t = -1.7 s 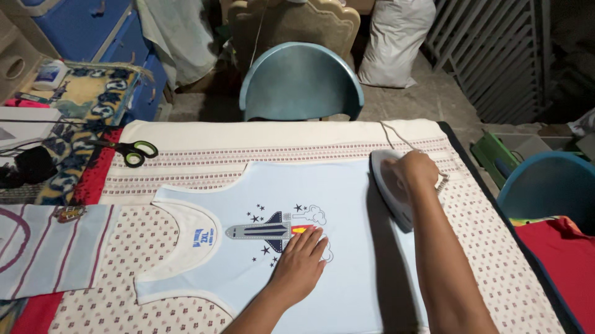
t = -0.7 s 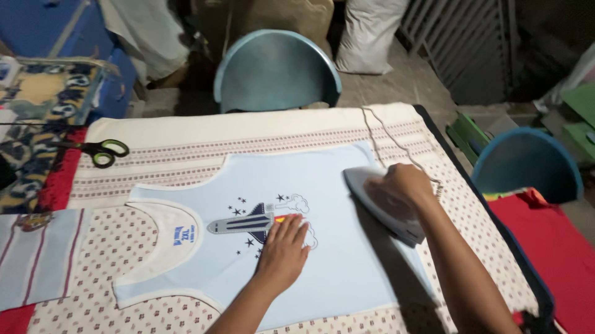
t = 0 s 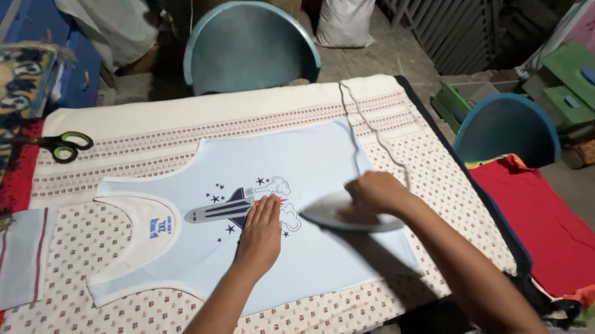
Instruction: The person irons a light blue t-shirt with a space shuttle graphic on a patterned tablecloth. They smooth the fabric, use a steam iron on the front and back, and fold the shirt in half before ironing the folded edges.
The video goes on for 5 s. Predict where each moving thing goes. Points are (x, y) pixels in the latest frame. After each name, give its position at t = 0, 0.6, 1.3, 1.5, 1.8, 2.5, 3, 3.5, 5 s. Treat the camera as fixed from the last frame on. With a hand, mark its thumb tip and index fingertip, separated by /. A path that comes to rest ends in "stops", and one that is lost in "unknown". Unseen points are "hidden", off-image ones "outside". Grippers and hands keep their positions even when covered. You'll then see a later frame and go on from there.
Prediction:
white and grey clothes iron: (351, 212) (371, 257) (280, 284) (279, 282) (251, 280) (194, 264) (213, 257) (204, 279) (210, 243)
left hand: (280, 223)/(276, 200) (303, 292)/(303, 266) (152, 285)/(136, 271) (128, 285)/(89, 274) (121, 276)/(100, 267) (107, 280)/(92, 274) (107, 280)/(92, 275) (108, 279)/(93, 273) (123, 181)/(116, 180)
right hand: (338, 217)/(361, 206) (373, 271)/(380, 244) (280, 302)/(283, 272) (282, 299)/(282, 267) (244, 295)/(264, 267) (178, 277)/(205, 249) (191, 267)/(216, 240) (182, 291)/(210, 264) (182, 245)/(206, 227)

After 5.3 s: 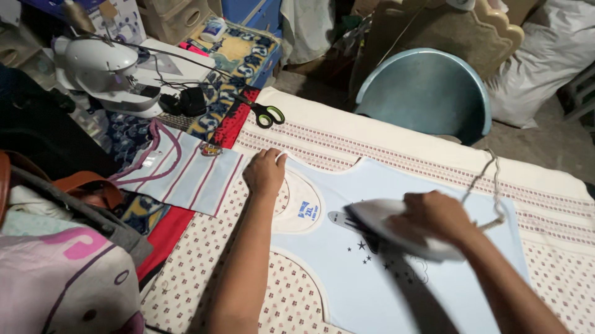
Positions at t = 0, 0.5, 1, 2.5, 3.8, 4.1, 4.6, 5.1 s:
white and grey clothes iron: (404, 227) (341, 182) (326, 172) (456, 242) (515, 218) (517, 225) outside (541, 239)
left hand: (285, 155)/(277, 155) (279, 150)/(274, 153) (277, 147)/(272, 145) (328, 143)/(331, 132) (430, 209)/(418, 180) (428, 210)/(418, 182) (424, 211)/(418, 189) (453, 238)/(444, 206)
right hand: (391, 222)/(412, 218) (329, 180)/(347, 171) (311, 170)/(326, 162) (440, 231)/(464, 232) (504, 196)/(525, 204) (502, 209)/(525, 219) outside/(539, 328) (530, 211)/(550, 229)

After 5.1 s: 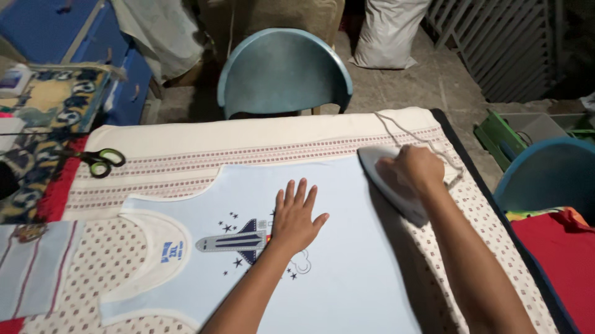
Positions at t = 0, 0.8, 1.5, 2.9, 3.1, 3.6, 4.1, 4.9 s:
white and grey clothes iron: (396, 183) (448, 175) (442, 175) stops
light blue sleeveless space shuttle shirt: (268, 246) (268, 246) (268, 246) (277, 244) (272, 221) (264, 108) (269, 233) (270, 245)
left hand: (327, 214)/(313, 186) (324, 214)/(315, 191) (213, 199)/(199, 192) (204, 203)/(197, 195) (197, 182)/(191, 173) (133, 109)/(136, 101) (142, 284)/(156, 271) outside/(237, 328)
right hand: (379, 162)/(401, 171) (455, 181)/(463, 177) (353, 181)/(348, 175) (360, 169)/(354, 161) (356, 133)/(356, 133) (423, 84)/(420, 88) (400, 289)/(387, 272) (432, 315)/(416, 287)

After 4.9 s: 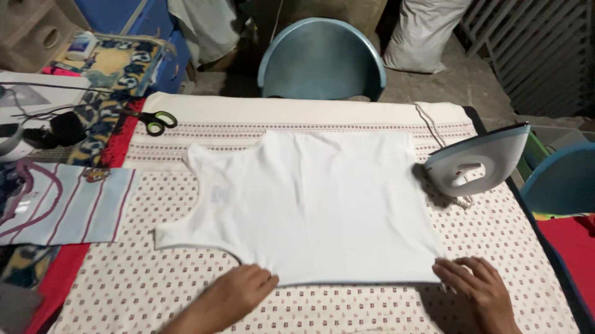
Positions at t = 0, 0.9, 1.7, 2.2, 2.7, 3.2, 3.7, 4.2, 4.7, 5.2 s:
light blue sleeveless space shuttle shirt: (311, 206) (307, 199) (323, 196) (323, 196) (323, 196) (308, 196) (307, 208) stops
left hand: (259, 292)/(272, 279) (282, 152)/(277, 141) (313, 176)/(310, 158) (395, 205)/(402, 188) (401, 193)/(405, 184) (402, 152)/(407, 154) (402, 157)/(408, 142) (254, 180)/(233, 160) (198, 155)/(194, 155) (177, 168)/(164, 167)
right hand: (451, 292)/(438, 265) (389, 144)/(386, 139) (414, 198)/(419, 190) (417, 218)/(424, 199) (422, 270)/(414, 253) (427, 216)/(432, 218) (420, 203)/(427, 191) (315, 200)/(330, 173) (252, 162)/(259, 140) (230, 198)/(228, 173)

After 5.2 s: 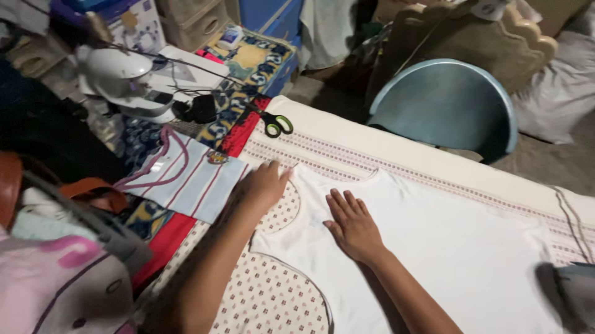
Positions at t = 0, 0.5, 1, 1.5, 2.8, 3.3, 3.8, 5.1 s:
white and grey clothes iron: (578, 289) (578, 289) (578, 289) (578, 289) outside (432, 215) (330, 192) (321, 253)
left hand: (288, 174)/(274, 168) (258, 232)/(247, 215) outside outside outside (293, 175)/(283, 160) (275, 162)/(275, 157) (249, 239)/(243, 226)
right hand: (328, 221)/(332, 195) (334, 230)/(342, 203) outside outside outside (422, 216)/(441, 209) (309, 188)/(328, 177) (311, 263)/(326, 241)

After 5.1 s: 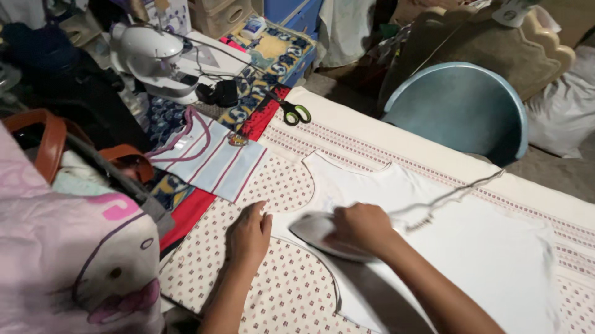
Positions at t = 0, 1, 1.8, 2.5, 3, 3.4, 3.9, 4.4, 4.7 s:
white and grey clothes iron: (335, 235) (388, 268) (409, 303) outside outside (467, 285) (433, 191) (450, 224) (473, 215)
left hand: (269, 216)/(263, 204) (335, 292)/(335, 282) (348, 323)/(345, 315) (388, 321)/(387, 313) (388, 306)/(382, 303) (406, 218)/(408, 199) (384, 160)/(385, 147) (389, 166)/(386, 156) (390, 166)/(389, 155)
right hand: (326, 241)/(341, 223) (376, 276)/(392, 257) (400, 312)/(419, 298) outside outside (454, 281)/(477, 276) (420, 181)/(438, 175) (440, 223)/(457, 214) (458, 205)/(479, 199)

